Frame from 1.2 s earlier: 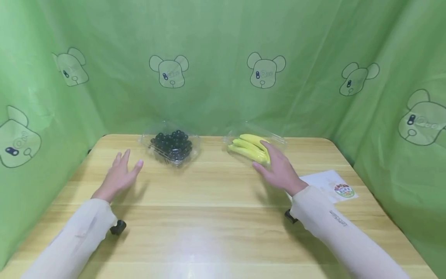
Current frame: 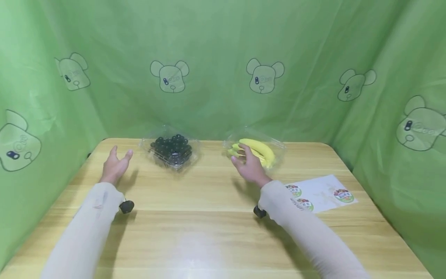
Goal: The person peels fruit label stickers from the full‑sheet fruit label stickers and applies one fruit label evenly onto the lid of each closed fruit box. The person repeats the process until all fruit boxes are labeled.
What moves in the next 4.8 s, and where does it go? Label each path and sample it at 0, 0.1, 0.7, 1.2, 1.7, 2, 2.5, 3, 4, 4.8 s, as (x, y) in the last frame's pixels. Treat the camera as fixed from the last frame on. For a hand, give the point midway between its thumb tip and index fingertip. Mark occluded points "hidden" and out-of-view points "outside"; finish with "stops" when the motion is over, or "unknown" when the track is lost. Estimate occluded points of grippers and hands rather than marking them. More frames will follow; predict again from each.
right hand: (246, 150) (244, 150) (235, 152) (225, 154) (218, 154) (212, 153) (205, 156) (205, 156) (209, 155) (210, 155)

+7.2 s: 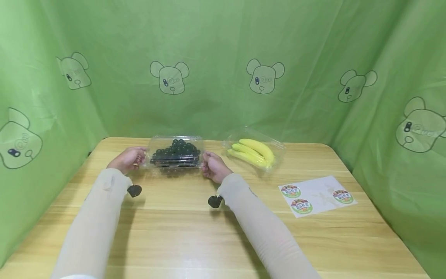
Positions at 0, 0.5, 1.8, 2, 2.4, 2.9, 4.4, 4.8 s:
clear plastic box of dark grapes: (176, 155) (176, 155) (182, 153) (184, 153) (187, 155) (188, 157) (197, 161) (199, 162)
left hand: (159, 152) (160, 152) (165, 152) (167, 153) (168, 154) (169, 156) (176, 159) (179, 160)
right hand: (214, 152) (216, 153) (222, 152) (223, 152) (226, 153) (228, 155) (239, 158) (242, 160)

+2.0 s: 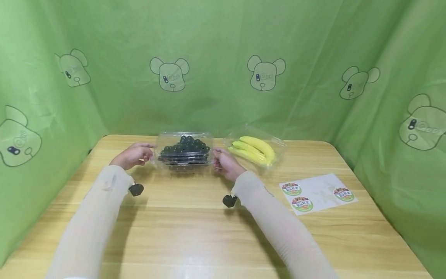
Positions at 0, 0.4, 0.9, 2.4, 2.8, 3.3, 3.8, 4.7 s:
clear plastic box of dark grapes: (184, 151) (187, 153) (189, 155) (197, 159) (199, 160) (200, 161) (203, 162) (210, 166)
left hand: (167, 150) (169, 152) (169, 154) (177, 157) (179, 158) (180, 160) (182, 160) (189, 164)
right hand: (224, 150) (226, 151) (229, 153) (240, 156) (243, 158) (244, 160) (246, 161) (254, 164)

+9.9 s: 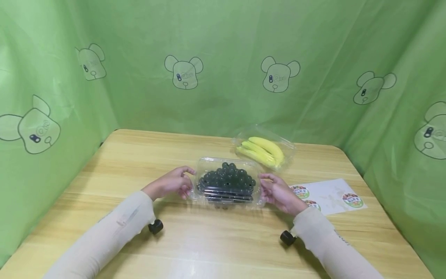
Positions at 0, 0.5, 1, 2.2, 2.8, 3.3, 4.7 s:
white sheet of round fruit stickers: (325, 197) (325, 197) (325, 197) (325, 197) (327, 198) (326, 197) (314, 194)
right hand: (269, 178) (270, 179) (275, 177) (310, 192) (315, 200) (313, 198) (301, 193)

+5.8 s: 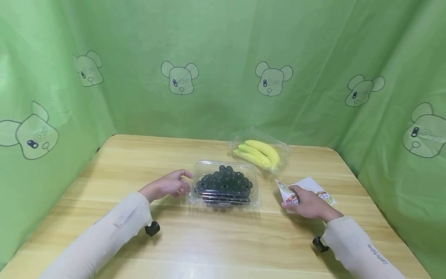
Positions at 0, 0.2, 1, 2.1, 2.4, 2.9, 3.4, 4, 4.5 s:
left hand: (202, 184) (202, 184) (202, 180) (214, 159) (231, 160) (254, 170) (271, 177) (287, 192) (294, 199)

